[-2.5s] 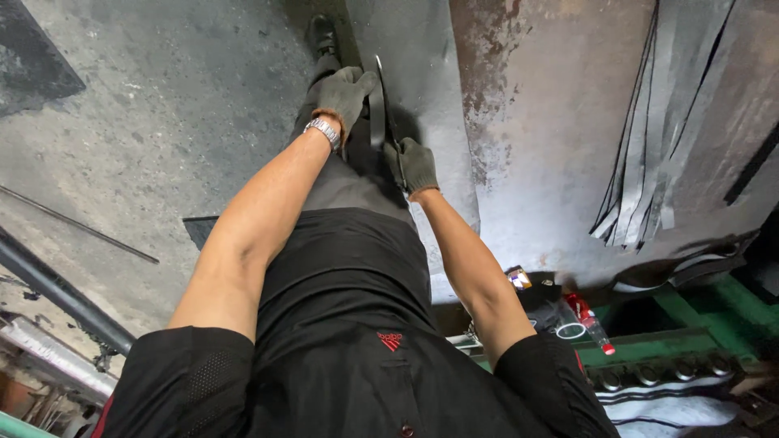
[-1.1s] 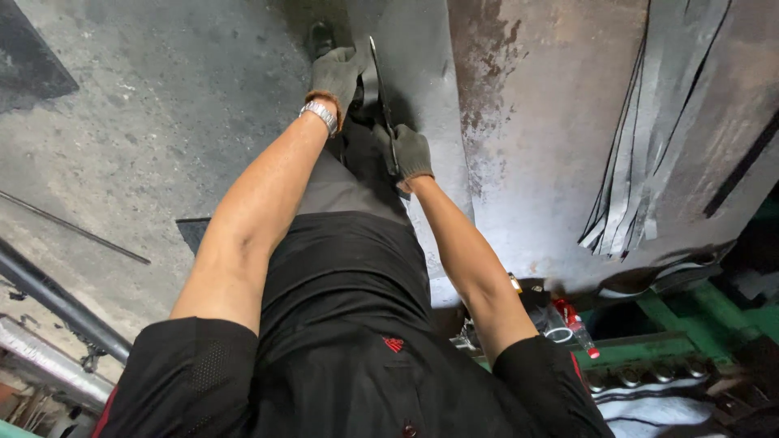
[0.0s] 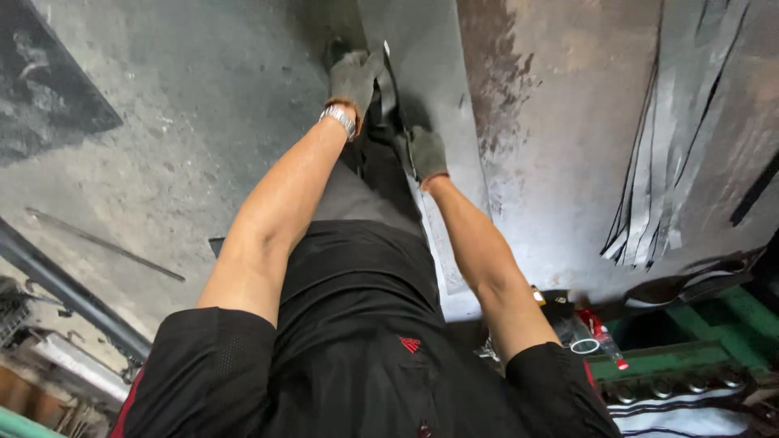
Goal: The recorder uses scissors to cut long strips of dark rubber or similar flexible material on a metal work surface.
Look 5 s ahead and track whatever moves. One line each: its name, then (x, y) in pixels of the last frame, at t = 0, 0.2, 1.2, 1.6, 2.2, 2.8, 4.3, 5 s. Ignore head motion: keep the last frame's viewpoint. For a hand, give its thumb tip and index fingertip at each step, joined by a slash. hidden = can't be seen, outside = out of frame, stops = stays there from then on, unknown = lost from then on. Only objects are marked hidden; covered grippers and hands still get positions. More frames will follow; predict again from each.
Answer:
large metal scissors: (400, 119) (404, 131) (406, 128) (404, 125) (407, 108) (399, 106) (396, 93) (390, 65)
long dark rubber strip: (381, 103) (385, 106) (385, 108) (384, 99) (391, 105) (381, 84) (379, 70) (381, 65)
left hand: (379, 57)/(379, 73) (386, 63)/(380, 79) (383, 69)/(381, 80) (386, 63)/(384, 74) (395, 76)/(387, 95) (377, 47)/(373, 51) (373, 27)/(371, 37) (374, 27)/(373, 38)
right hand: (395, 134)/(408, 140) (395, 143)/(412, 153) (394, 141)/(411, 151) (395, 142)/(410, 148) (394, 121)/(411, 128) (391, 122)/(404, 129) (389, 116)/(404, 121) (381, 89)/(393, 93)

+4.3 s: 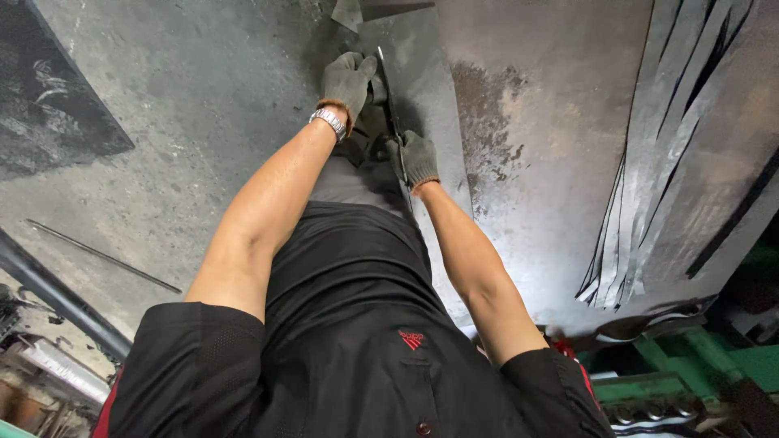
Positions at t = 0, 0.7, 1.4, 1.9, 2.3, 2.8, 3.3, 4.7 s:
large metal scissors: (394, 122) (389, 95) (420, 98) (388, 151) (388, 151) (388, 151) (388, 151) (404, 368)
long dark rubber strip: (377, 95) (380, 90) (391, 101) (408, 182) (378, 146) (533, 163) (587, 172) hidden
left hand: (373, 59)/(371, 67) (374, 59)/(373, 68) (391, 66)/(390, 60) (478, 66)/(473, 54) (514, 29)/(512, 2) (612, 3)/outside outside (369, 334)/(364, 316)
right hand: (387, 141)/(402, 145) (380, 115)/(391, 119) (409, 118)/(438, 117) (434, 194)/(424, 190) (431, 306)/(428, 299) (519, 327)/(515, 329) (542, 308)/(556, 314) (381, 337)/(399, 318)

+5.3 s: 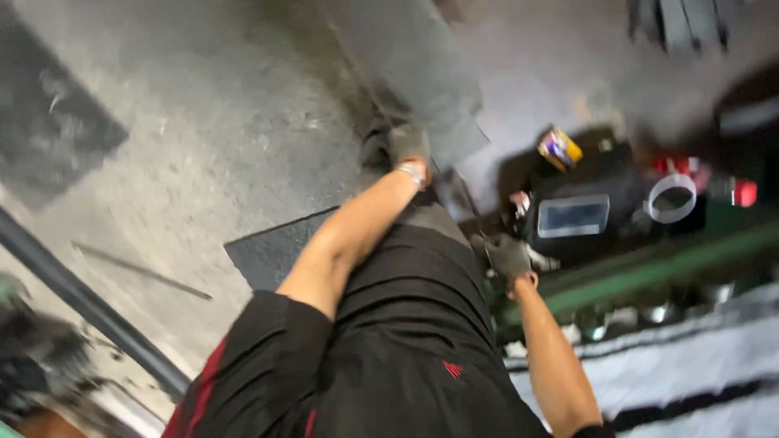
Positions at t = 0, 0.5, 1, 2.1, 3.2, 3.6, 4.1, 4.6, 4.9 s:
large metal scissors: (476, 217) (399, 202) (391, 203) (405, 177) (392, 183) (389, 181) (383, 172) stops
wide dark rubber sheet: (402, 61) (355, 56) (368, 63) (369, 92) (368, 95) (368, 94) (374, 99) stops
left hand: (389, 137)/(384, 142) (379, 125)/(378, 133) (370, 113)/(365, 117) (375, 111)/(381, 130) (365, 147)/(362, 147) (367, 154)/(366, 153) (369, 140)/(374, 139) (372, 139)/(362, 140) (375, 144)/(368, 142)
right hand: (473, 237)/(492, 243) (422, 203)/(434, 219) (426, 215)/(443, 223) (427, 211)/(445, 214) (429, 218)/(440, 220) (425, 216)/(441, 217) (415, 210)/(435, 220) stops

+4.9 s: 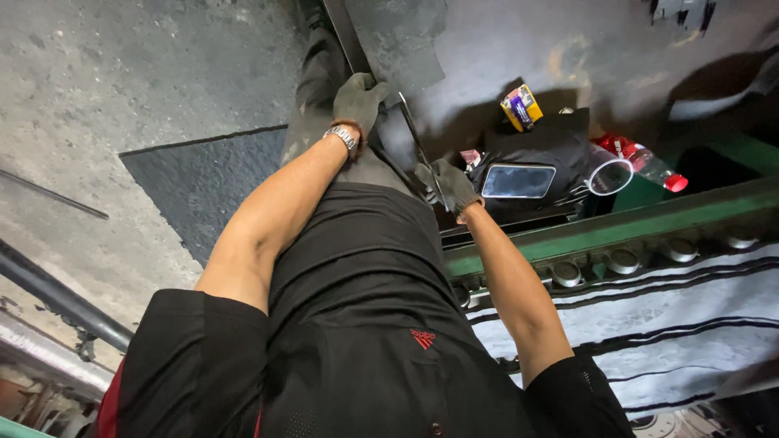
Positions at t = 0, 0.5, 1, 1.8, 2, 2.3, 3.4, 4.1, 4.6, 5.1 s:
large metal scissors: (419, 148) (413, 144) (409, 139) (404, 129) (405, 134) (400, 116) (396, 114) (389, 96) (391, 100) (389, 77)
wide dark rubber sheet: (399, 32) (410, 36) (412, 35) (409, 33) (409, 30) (410, 33) outside stops
left hand: (386, 86)/(375, 80) (382, 88)/(379, 89) (383, 88)/(376, 87) (381, 86)/(380, 89) (380, 86)/(382, 91) (384, 95)/(385, 100) (370, 65)/(367, 65) (368, 71)/(364, 70) (360, 44)/(350, 40) (372, 61)/(366, 65)
right hand: (417, 169)/(432, 174) (406, 155)/(421, 170) (402, 151)/(420, 165) (402, 156)/(415, 158) (400, 155)/(416, 158) (389, 134)/(404, 147) (389, 135)/(404, 139) (388, 114)/(397, 121) (394, 117)/(402, 124) (387, 111)/(395, 107)

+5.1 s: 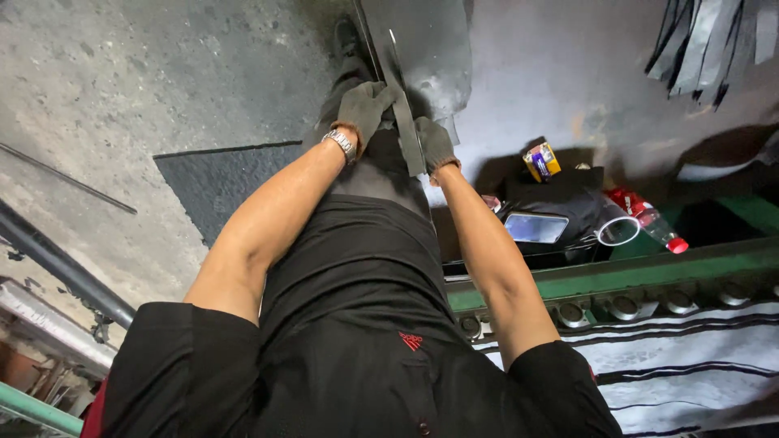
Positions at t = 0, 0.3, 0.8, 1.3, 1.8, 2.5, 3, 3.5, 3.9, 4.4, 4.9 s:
large metal scissors: (408, 102) (411, 113) (410, 117) (410, 94) (423, 103) (424, 108) (422, 114) (417, 103) (414, 92) (415, 95) (412, 74)
long dark rubber strip: (405, 124) (403, 126) (401, 124) (406, 122) (418, 124) (415, 112) (411, 109) (409, 112) (409, 102) stops
left hand: (394, 88)/(387, 90) (397, 92)/(391, 98) (390, 72)/(385, 86) (403, 81)/(391, 98) (409, 91)/(412, 101) (405, 62)/(399, 75) (405, 71)/(391, 84) (398, 87)/(401, 84) (402, 68)/(390, 82) (393, 46)/(383, 59) (400, 61)/(389, 66)
right hand: (403, 134)/(412, 131) (409, 131)/(418, 136) (415, 135)/(420, 137) (419, 121)/(420, 118) (430, 130)/(429, 123) (421, 133)/(436, 136) (420, 139)/(434, 148) (416, 124)/(431, 131) (415, 114)/(428, 118) (423, 114)/(428, 118) (420, 95)/(424, 98)

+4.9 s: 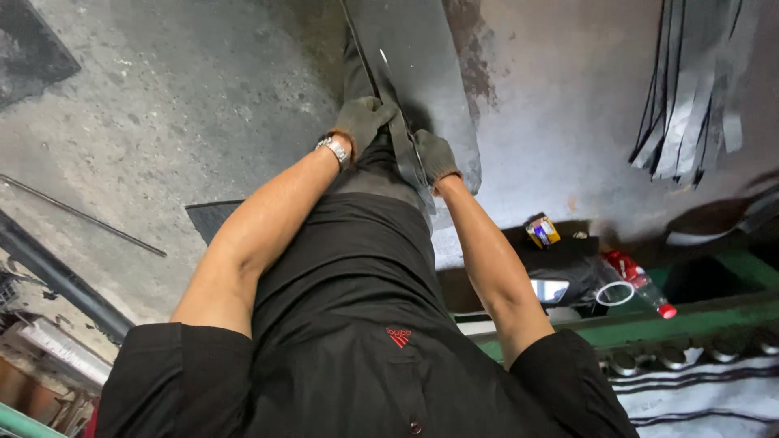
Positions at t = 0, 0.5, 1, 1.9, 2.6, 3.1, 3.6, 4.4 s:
large metal scissors: (405, 119) (408, 130) (406, 132) (405, 122) (406, 100) (409, 114) stops
long dark rubber strip: (402, 140) (400, 137) (397, 134) (397, 130) (404, 129) (398, 119) stops
left hand: (393, 106)/(383, 111) (385, 91)/(372, 99) (383, 88)/(378, 99) (380, 82)/(378, 90) (395, 92)/(392, 103) (372, 62)/(347, 23) (369, 73)/(348, 36) (371, 68)/(352, 33)
right hand: (413, 137)/(416, 141) (411, 148)/(418, 154) (412, 148)/(418, 154) (402, 138)/(416, 148) (411, 118)/(417, 123) (414, 132)/(418, 141) (408, 133)/(417, 138) (406, 131)/(417, 135)

